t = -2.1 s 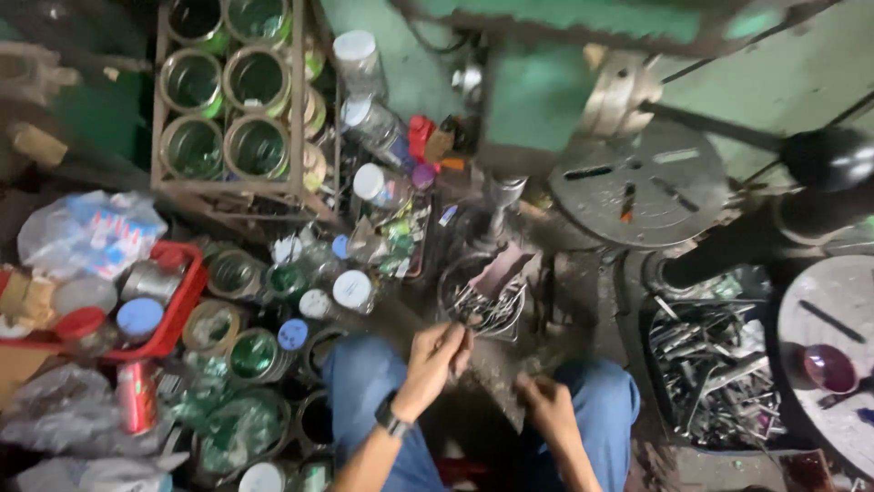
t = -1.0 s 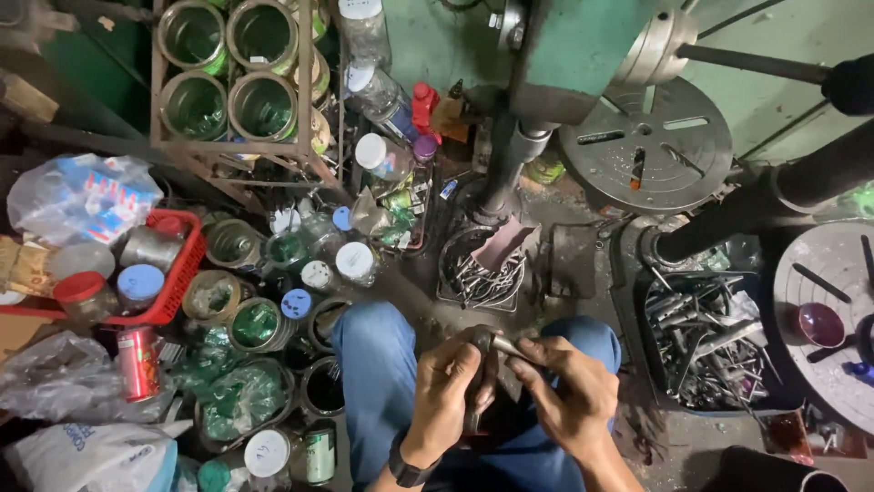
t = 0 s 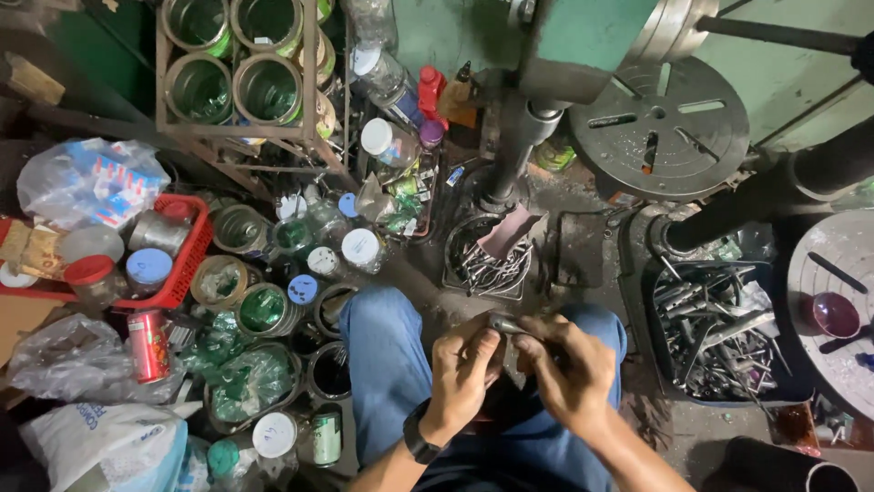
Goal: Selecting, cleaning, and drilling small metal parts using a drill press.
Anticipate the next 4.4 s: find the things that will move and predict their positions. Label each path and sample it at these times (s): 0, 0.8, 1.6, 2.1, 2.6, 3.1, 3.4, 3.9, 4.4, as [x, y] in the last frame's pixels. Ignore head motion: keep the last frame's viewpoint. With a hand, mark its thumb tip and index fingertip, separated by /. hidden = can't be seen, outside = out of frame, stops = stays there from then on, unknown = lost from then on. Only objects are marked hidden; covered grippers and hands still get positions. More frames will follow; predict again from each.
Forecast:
metal connecting rod: [489, 355] [505, 345] [514, 348] [516, 341] [515, 344] [533, 333] [721, 244] outside [706, 41]
short steel pin: [508, 325] [526, 340] [524, 320] [525, 312] [523, 317] [539, 307] [608, 187] outside [639, 46]
left hand: [494, 332]/[505, 325] [530, 369]/[522, 322] [521, 339]/[519, 330] [522, 329]/[522, 330] [533, 338]/[529, 324] [552, 325]/[552, 308] [711, 251]/[696, 205] [600, 53]/[645, 75] [603, 44]/[643, 65]
right hand: [523, 339]/[526, 323] [521, 364]/[504, 309] [533, 332]/[542, 305] [539, 321]/[543, 304] [525, 329]/[511, 321] [563, 315]/[542, 294] [692, 242]/[684, 235] [752, 24]/[754, 8] [731, 48]/[723, 17]

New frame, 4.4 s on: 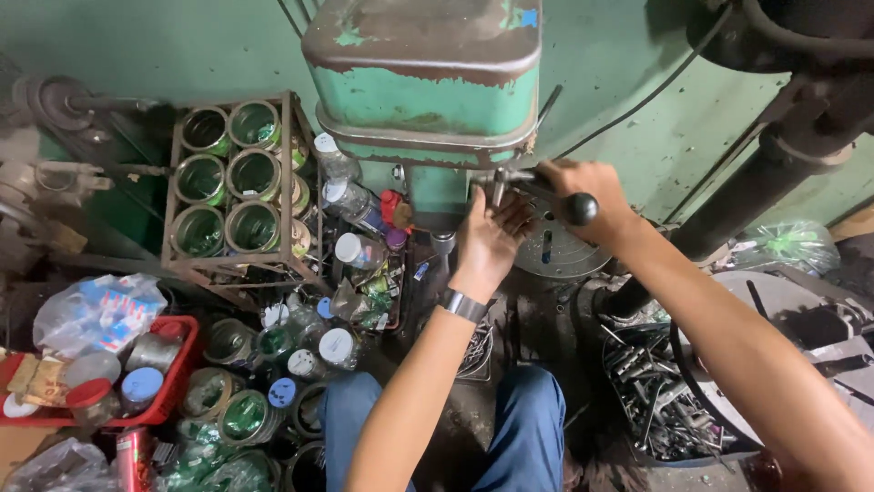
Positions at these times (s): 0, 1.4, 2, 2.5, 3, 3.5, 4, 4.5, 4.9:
metal connecting rod: [538, 182] [540, 176] [549, 170] [542, 181] [556, 166] [574, 146] [480, 416] [418, 426] [399, 436]
short steel pin: [498, 187] [503, 187] [510, 169] [506, 195] [513, 161] [502, 218] hidden hidden hidden
left hand: [476, 187]/[509, 196] [479, 184]/[513, 191] [479, 184]/[509, 189] [481, 185]/[509, 190] [479, 183]/[506, 189] [491, 191]/[516, 202] [451, 378]/[470, 379] [407, 407]/[423, 386] [351, 409]/[389, 394]
right hand: [554, 185]/[544, 168] [554, 189]/[547, 175] [552, 183]/[547, 168] [557, 186]/[548, 166] [551, 177]/[548, 164] [560, 167]/[558, 165] [487, 416]/[488, 395] [473, 410]/[470, 394] [444, 457]/[435, 472]

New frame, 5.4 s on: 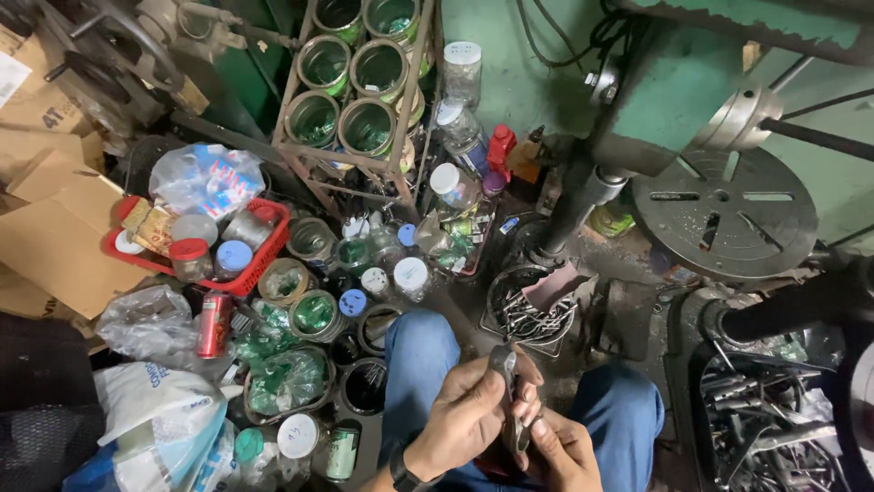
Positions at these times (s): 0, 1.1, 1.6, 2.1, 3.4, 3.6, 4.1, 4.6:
metal connecting rod: [512, 400] [494, 344] [488, 382] [551, 251] [562, 243] [565, 239] [563, 244] [566, 233]
left hand: [492, 371]/[529, 381] [488, 344]/[488, 330] [500, 358]/[500, 359] [549, 261]/[548, 251] [558, 230]/[565, 222] [561, 227]/[567, 218] [554, 232]/[559, 225] [557, 220]/[572, 206]
right hand: [537, 425]/[509, 427] [545, 382]/[520, 384] [559, 247]/[580, 233] [577, 225]/[586, 223] [589, 251]/[587, 230] [587, 249]/[586, 231] [584, 250]/[582, 230] [570, 226]/[586, 206]

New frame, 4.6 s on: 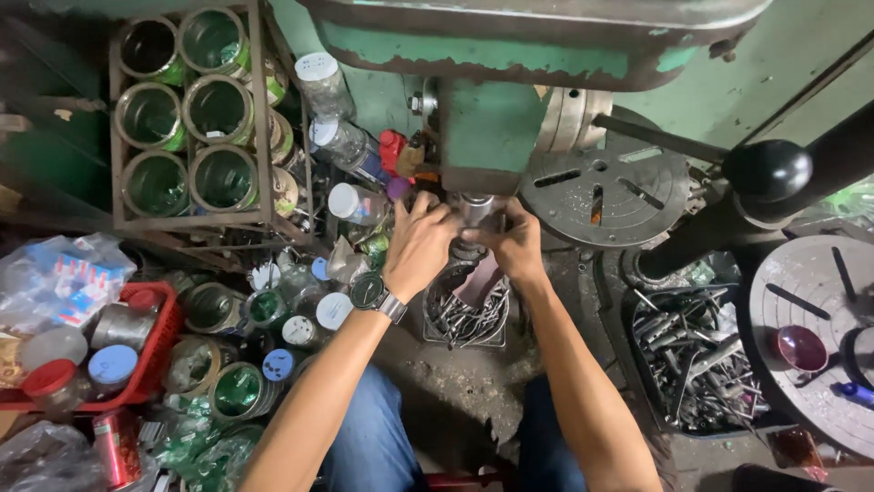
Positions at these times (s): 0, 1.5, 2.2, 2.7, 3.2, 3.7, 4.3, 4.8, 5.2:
metal connecting rod: [462, 243] hidden [430, 460] [411, 451] [441, 451] [429, 449] [436, 438] [416, 449] [434, 469]
right hand: [464, 235]/[475, 209] [493, 388]/[491, 374] outside [473, 473]/[461, 464] [458, 416]/[455, 377] [499, 378]/[489, 372] [459, 424]/[444, 415] [510, 413]/[507, 403] [479, 451]/[482, 429]

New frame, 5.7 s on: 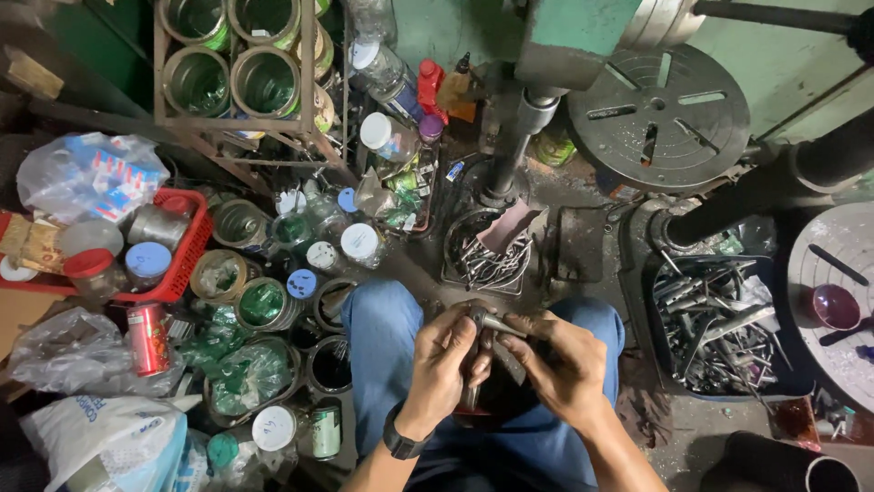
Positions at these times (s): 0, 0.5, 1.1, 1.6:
metal connecting rod: [472, 358] [477, 356] [510, 350] [523, 363]
short steel pin: [503, 327] [502, 325] [529, 339] [522, 326]
left hand: [469, 322]/[490, 314] [474, 325]/[491, 311] [525, 354]/[523, 336] [544, 365]/[532, 347]
right hand: [508, 340]/[517, 319] [508, 339]/[513, 317] [532, 364]/[505, 317] [533, 351]/[505, 333]

